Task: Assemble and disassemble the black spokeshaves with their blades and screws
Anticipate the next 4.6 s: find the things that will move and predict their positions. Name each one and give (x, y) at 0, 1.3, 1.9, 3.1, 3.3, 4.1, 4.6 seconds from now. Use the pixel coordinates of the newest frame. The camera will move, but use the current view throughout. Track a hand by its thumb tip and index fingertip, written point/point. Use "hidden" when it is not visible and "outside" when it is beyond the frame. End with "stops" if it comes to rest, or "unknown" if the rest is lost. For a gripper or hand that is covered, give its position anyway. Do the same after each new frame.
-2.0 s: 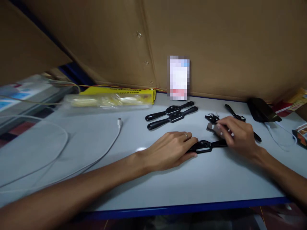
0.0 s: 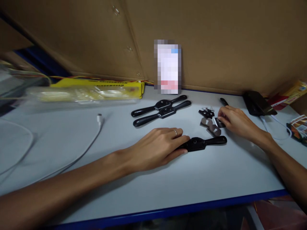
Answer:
black spokeshave body: (195, 144) (195, 145) (198, 152) stops
slotted steel blade: (215, 130) (213, 130) (202, 138) (198, 142) (197, 143) stops
right hand: (221, 117)/(218, 119) (209, 133)/(216, 127) (204, 135)/(201, 132) (203, 137)/(196, 140) (203, 136)/(197, 140) (203, 140)/(199, 145) (202, 141)/(200, 146)

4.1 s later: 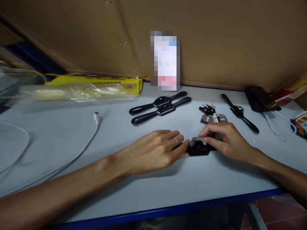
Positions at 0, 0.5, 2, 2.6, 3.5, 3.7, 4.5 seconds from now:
small silver thumb screw: hidden hidden (215, 115) (210, 124) (201, 136) (198, 141) (197, 143)
left hand: (186, 151)/(186, 146) (187, 150)/(186, 147) (187, 153)/(194, 141) (185, 150)/(195, 141) (183, 147)/(196, 141) (183, 147)/(196, 140) (188, 149)/(181, 148)
right hand: (204, 138)/(199, 143) (203, 139)/(201, 144) (216, 117)/(217, 117) (207, 126)/(212, 125) (202, 135)/(203, 140) (200, 140)/(202, 144) (201, 141)/(199, 149)

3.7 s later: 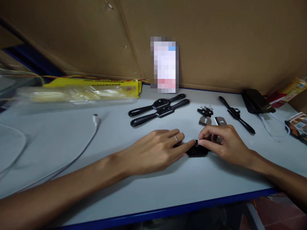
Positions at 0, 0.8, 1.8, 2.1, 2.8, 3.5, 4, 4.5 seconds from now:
black cap plate: (197, 149) (197, 149) (195, 143) (196, 142) (197, 141) (196, 143) (197, 148) (198, 148)
left hand: (182, 148)/(195, 141) (187, 149)/(180, 149) (189, 151)/(180, 150) (188, 150)/(179, 149) (188, 151)/(180, 149) (188, 150)/(179, 149) (188, 151)/(188, 143) (188, 151)/(189, 142)
right hand: (198, 140)/(201, 144) (200, 142)/(198, 150) (195, 139)/(191, 140) (194, 136)/(196, 141) (196, 134)/(199, 139) (199, 137)/(197, 139) (198, 140)/(198, 144) (198, 141)/(191, 140)

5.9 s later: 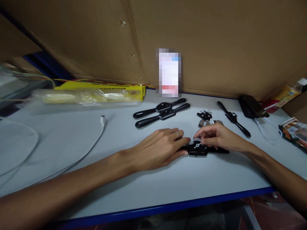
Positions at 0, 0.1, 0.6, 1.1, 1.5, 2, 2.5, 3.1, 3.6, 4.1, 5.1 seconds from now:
small silver thumb screw: (197, 146) (197, 146) (197, 146) (197, 146) (197, 146) (197, 147) (195, 148) (194, 145) (194, 142) (194, 139) (194, 138)
right hand: (199, 143)/(193, 142) (198, 144)/(193, 142) (199, 142)/(194, 140) (196, 138)/(197, 139) (199, 142)/(200, 145) (200, 146)/(194, 145) (198, 153)/(194, 153) (201, 146)/(195, 150) (198, 140)/(196, 146) (197, 140)/(193, 143) (196, 135)/(200, 142)

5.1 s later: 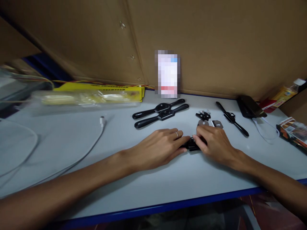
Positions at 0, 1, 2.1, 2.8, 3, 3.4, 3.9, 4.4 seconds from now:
right hand: (195, 135)/(199, 142) (195, 135)/(200, 143) (194, 137)/(199, 148) (194, 138)/(198, 148) (194, 139)/(200, 149) (193, 141)/(198, 150) (195, 143)/(193, 139) (197, 151)/(194, 142)

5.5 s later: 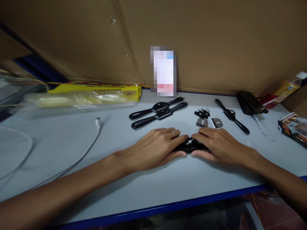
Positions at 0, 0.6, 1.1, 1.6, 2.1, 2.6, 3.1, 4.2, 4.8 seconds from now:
left hand: (187, 153)/(184, 142) (187, 152)/(177, 147) stops

